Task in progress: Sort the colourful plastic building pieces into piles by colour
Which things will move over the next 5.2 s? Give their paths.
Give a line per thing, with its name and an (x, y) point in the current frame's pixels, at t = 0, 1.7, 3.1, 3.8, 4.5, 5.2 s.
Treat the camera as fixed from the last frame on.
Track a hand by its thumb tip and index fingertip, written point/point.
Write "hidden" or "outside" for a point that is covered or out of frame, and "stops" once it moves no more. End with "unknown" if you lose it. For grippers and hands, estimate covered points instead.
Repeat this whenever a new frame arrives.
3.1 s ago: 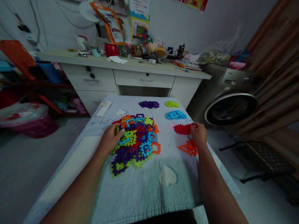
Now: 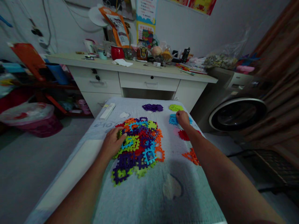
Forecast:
lime green plastic piece: (153, 125) (170, 108) hidden hidden hidden hidden
purple plastic frame piece: hidden (155, 122) (155, 122) (157, 113) (157, 110) hidden
right hand: (178, 115)/(176, 116) (171, 108)/(173, 107) (162, 117)/(161, 115) (160, 113)/(159, 116) (157, 112)/(156, 111) (150, 122)/(146, 120)

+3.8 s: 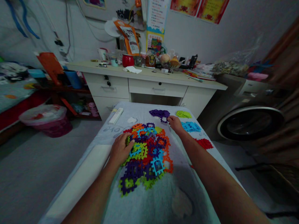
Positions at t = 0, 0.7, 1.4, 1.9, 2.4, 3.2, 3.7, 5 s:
purple plastic frame piece: (150, 126) (150, 126) (152, 125) (158, 122) (159, 117) hidden hidden hidden
purple plastic piece: hidden hidden hidden hidden hidden (154, 128) (152, 124) (160, 117)
right hand: (168, 119)/(167, 122) (164, 119)/(163, 118) (157, 128)/(153, 126) (160, 124)/(159, 121) (161, 119)/(160, 117) (155, 127)/(154, 127) (157, 126)/(157, 126) (163, 120)/(160, 116)

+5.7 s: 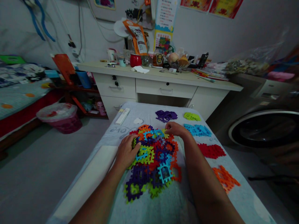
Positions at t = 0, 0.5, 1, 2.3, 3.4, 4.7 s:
lime green plastic piece: (165, 133) (180, 115) hidden hidden hidden hidden
orange plastic frame piece: hidden (169, 134) (169, 134) (190, 137) (213, 178) hidden
light blue plastic piece: hidden (159, 134) (159, 134) (159, 134) (159, 134) (191, 133)
right hand: (166, 133)/(167, 131) (181, 116)/(182, 115) unknown

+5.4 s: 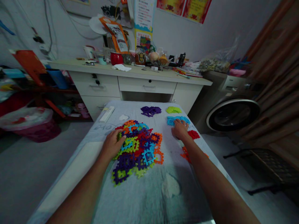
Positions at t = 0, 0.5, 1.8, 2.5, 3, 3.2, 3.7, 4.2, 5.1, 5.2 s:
purple plastic piece: (155, 138) (155, 137) (152, 114) hidden hidden hidden hidden hidden hidden hidden
purple plastic piece: hidden hidden hidden (145, 127) (145, 129) (147, 128) (152, 115) (151, 113) hidden hidden
right hand: (173, 128)/(172, 123) (157, 141)/(156, 134) (154, 113)/(156, 113) (147, 124)/(147, 123) (148, 130)/(148, 128) (150, 126)/(151, 124) (154, 113)/(158, 114) unknown

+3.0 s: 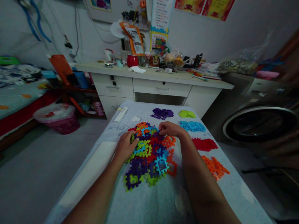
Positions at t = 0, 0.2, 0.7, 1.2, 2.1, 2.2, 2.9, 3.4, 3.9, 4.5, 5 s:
purple plastic piece: (158, 134) (160, 133) (165, 118) (165, 117) hidden hidden hidden hidden hidden hidden hidden
light blue plastic frame piece: hidden hidden (157, 129) (157, 129) (156, 128) (157, 128) (187, 119) (187, 124) hidden hidden hidden
orange plastic frame piece: hidden hidden hidden hidden (170, 139) (170, 139) (170, 139) (170, 139) (170, 139) (170, 138) (205, 156)
right hand: (161, 135)/(161, 132) (164, 131)/(165, 128) (167, 117)/(171, 118) unknown

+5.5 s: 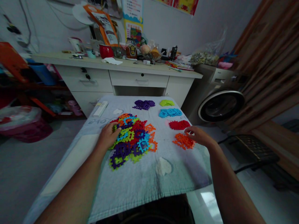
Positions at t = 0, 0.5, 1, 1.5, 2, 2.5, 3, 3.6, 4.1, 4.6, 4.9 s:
orange plastic frame piece: (186, 137) (180, 140) hidden hidden hidden hidden hidden hidden hidden hidden hidden
orange plastic frame piece: (150, 128) (150, 128) (150, 128) (152, 127) (176, 136) (181, 139) hidden hidden hidden hidden hidden
orange plastic frame piece: (151, 136) (151, 136) (151, 136) (151, 136) (151, 136) (151, 136) (152, 136) (158, 138) (186, 134) (187, 140) (183, 140)
right hand: (189, 136)/(185, 134) (179, 140)/(178, 137) (157, 130)/(156, 129) (158, 128)/(158, 128) (183, 136)/(183, 137) (186, 136)/(182, 134) (157, 137)/(151, 132) (165, 136)/(161, 134) (192, 133)/(189, 134) (192, 142)/(190, 145) (185, 139)/(182, 139)

